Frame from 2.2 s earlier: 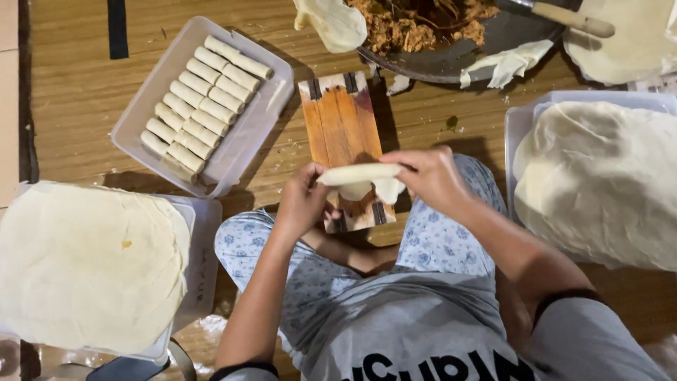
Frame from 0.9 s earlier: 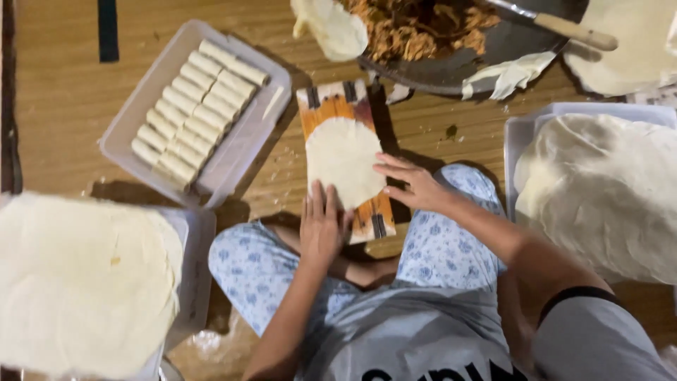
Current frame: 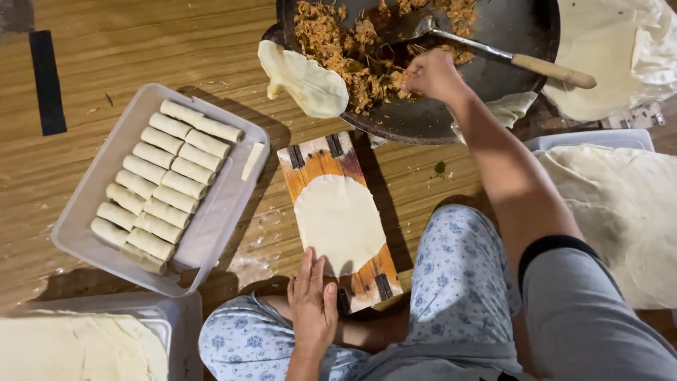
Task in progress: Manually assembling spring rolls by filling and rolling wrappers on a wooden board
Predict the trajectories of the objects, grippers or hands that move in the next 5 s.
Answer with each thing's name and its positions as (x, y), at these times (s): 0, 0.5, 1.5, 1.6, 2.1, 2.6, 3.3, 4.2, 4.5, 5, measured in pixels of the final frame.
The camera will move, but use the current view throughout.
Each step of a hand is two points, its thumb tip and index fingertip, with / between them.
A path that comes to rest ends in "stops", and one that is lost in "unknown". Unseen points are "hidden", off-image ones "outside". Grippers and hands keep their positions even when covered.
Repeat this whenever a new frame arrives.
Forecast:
portion of orange shredded filling: (400, 81) (412, 98) (353, 199) (338, 247) (348, 264) (346, 266) stops
left hand: (332, 282)/(323, 259) (335, 285)/(322, 261) (326, 276)/(302, 254) (321, 276)/(308, 265) (342, 272)/(339, 260) (355, 274)/(344, 257) (331, 275)/(327, 264) (335, 271)/(331, 266) (342, 278)/(336, 261) (341, 280)/(334, 256)
right hand: (406, 84)/(409, 81) (421, 89)/(421, 91) (364, 203)/(356, 185) (350, 245)/(342, 235) (364, 253)/(355, 250) (365, 258)/(357, 255) (461, 144)/(463, 148) (353, 258)/(352, 257) (359, 254)/(357, 252) (354, 257)/(353, 258)

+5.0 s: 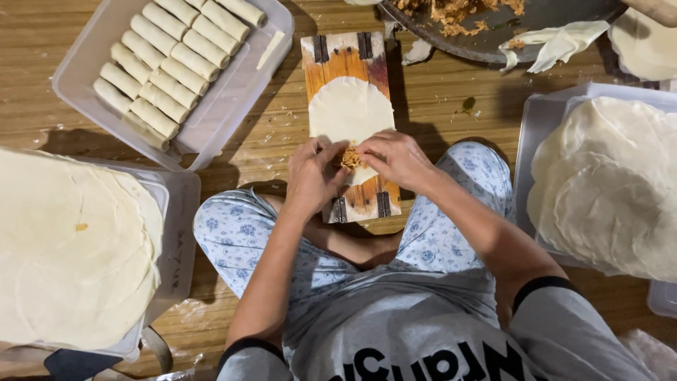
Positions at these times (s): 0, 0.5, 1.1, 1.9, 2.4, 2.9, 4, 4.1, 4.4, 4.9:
left hand: (347, 174)/(346, 149) (357, 170)/(356, 159) (352, 193)/(354, 190) (349, 172)/(352, 169) (350, 164)/(351, 165) (348, 152)/(341, 146) (375, 174)/(374, 151) (376, 183)/(374, 151) (360, 186)/(361, 147) (354, 181)/(358, 151)
right hand: (365, 157)/(364, 157) (396, 137)/(393, 133) (383, 156)/(379, 154) (367, 178)/(372, 165) (375, 159)/(372, 158) (368, 152)/(371, 139) (378, 198)/(388, 171) (379, 198)/(393, 173) (365, 200)/(389, 170) (363, 206)/(387, 173)

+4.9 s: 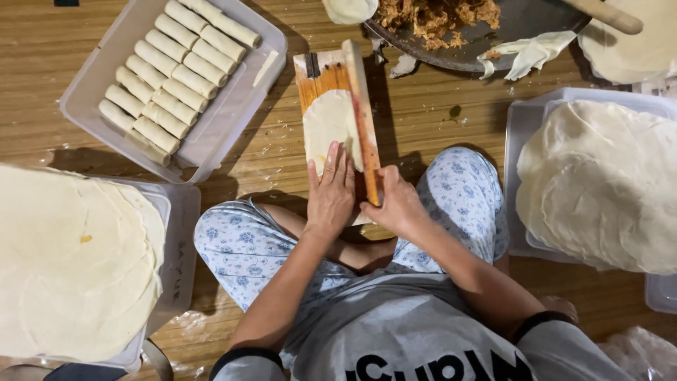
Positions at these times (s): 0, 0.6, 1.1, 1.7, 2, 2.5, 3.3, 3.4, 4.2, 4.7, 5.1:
thin pastry wrapper (spring roll): (330, 130) (335, 130) (328, 129) (326, 121) (323, 123) (327, 120) (348, 121) (348, 119) (348, 107) (346, 102) (347, 101)
left hand: (349, 184)/(351, 156) (330, 174)/(298, 159) (314, 171)/(305, 168) (336, 163)/(332, 156) (335, 165)/(334, 161) (349, 168)/(337, 152) (348, 168)/(345, 154) (348, 158)/(347, 151) (343, 140)/(336, 125) (327, 98)/(327, 98) (333, 103)/(327, 97)
right hand: (360, 208)/(381, 175) (353, 168)/(352, 166) (318, 166)/(322, 172) (317, 133)/(323, 113) (322, 122)/(325, 102) (327, 123)/(328, 120) (363, 161)/(365, 150) (365, 156)/(366, 148) (362, 136)/(365, 121) (364, 113)/(367, 111) (363, 113)/(368, 110)

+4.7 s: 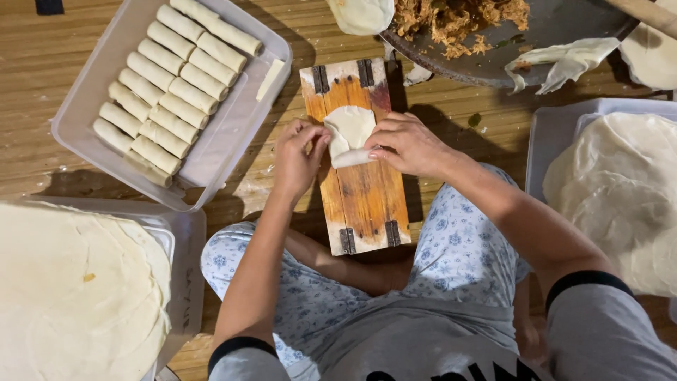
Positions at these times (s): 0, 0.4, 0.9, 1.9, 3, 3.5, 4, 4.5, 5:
thin pastry wrapper (spring roll): (351, 142) (351, 140) (353, 139) (355, 115) (355, 185) (360, 180) (223, 44) (267, 46) hidden
left hand: (330, 138)/(330, 138) (337, 144)/(330, 137) (343, 158)/(335, 145) (338, 115)/(336, 108) (340, 184)/(319, 166) (349, 183)/(349, 172) (245, 51)/(227, 43) (271, 59)/(257, 44) (269, 61)/(260, 53)
right hand: (370, 154)/(374, 150) (370, 152)/(375, 148) (371, 158)/(369, 140) (364, 119)/(361, 105) (368, 188)/(374, 174) (379, 174)/(381, 157) (406, 145)/(404, 136) (394, 143)/(392, 134) (404, 152)/(401, 147)

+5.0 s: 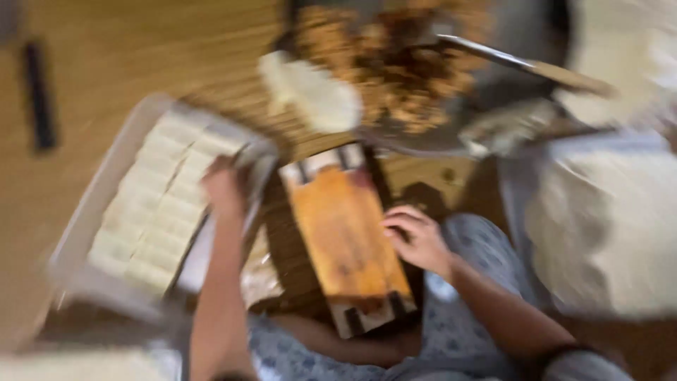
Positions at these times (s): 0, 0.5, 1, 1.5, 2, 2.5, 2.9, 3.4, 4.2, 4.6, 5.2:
thin round pastry wrapper: hidden hidden hidden hidden (613, 184) (627, 188) (655, 203) outside outside (496, 343) (344, 346)
left hand: (245, 167)/(235, 162) (478, 225)/(488, 211) (599, 323)/(618, 314) (599, 320)/(618, 310) (585, 322)/(606, 311) (585, 326)/(600, 317) (575, 326)/(591, 317) (587, 332)/(609, 324) outside (531, 304)/(517, 307) (314, 348)/(322, 342)
right hand: (388, 230)/(384, 226) (598, 255)/(598, 249) (649, 167)/(656, 179) (632, 160)/(654, 189) (644, 178)/(651, 179) (664, 202)/(662, 190) outside outside outside (553, 290)/(542, 283) (383, 338)/(384, 325)

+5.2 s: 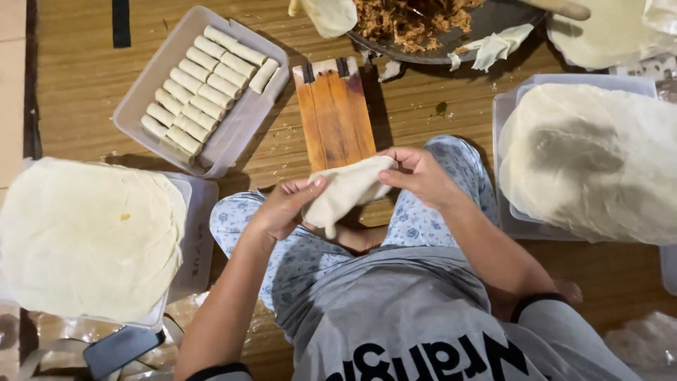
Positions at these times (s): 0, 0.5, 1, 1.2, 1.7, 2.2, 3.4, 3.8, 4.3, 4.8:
thin round pastry wrapper: (346, 188) (378, 185) (358, 164) (346, 136) (337, 112) (328, 105) (345, 112) stops
left hand: (320, 181)/(328, 188) (370, 202)/(369, 174) (336, 160)/(317, 165) (311, 133)/(309, 110) (309, 121)/(316, 111) (302, 131)/(309, 115) (304, 126)/(302, 120) (305, 128)/(306, 128) stops
right hand: (380, 180)/(383, 175) (360, 170)/(370, 180) (393, 148)/(381, 137) (380, 123)/(376, 115) (375, 102)/(364, 90) (365, 117)/(352, 110) (429, 19)/(429, 26) (407, 25)/(406, 26) (417, 26)/(426, 37) (415, 41)/(409, 40)

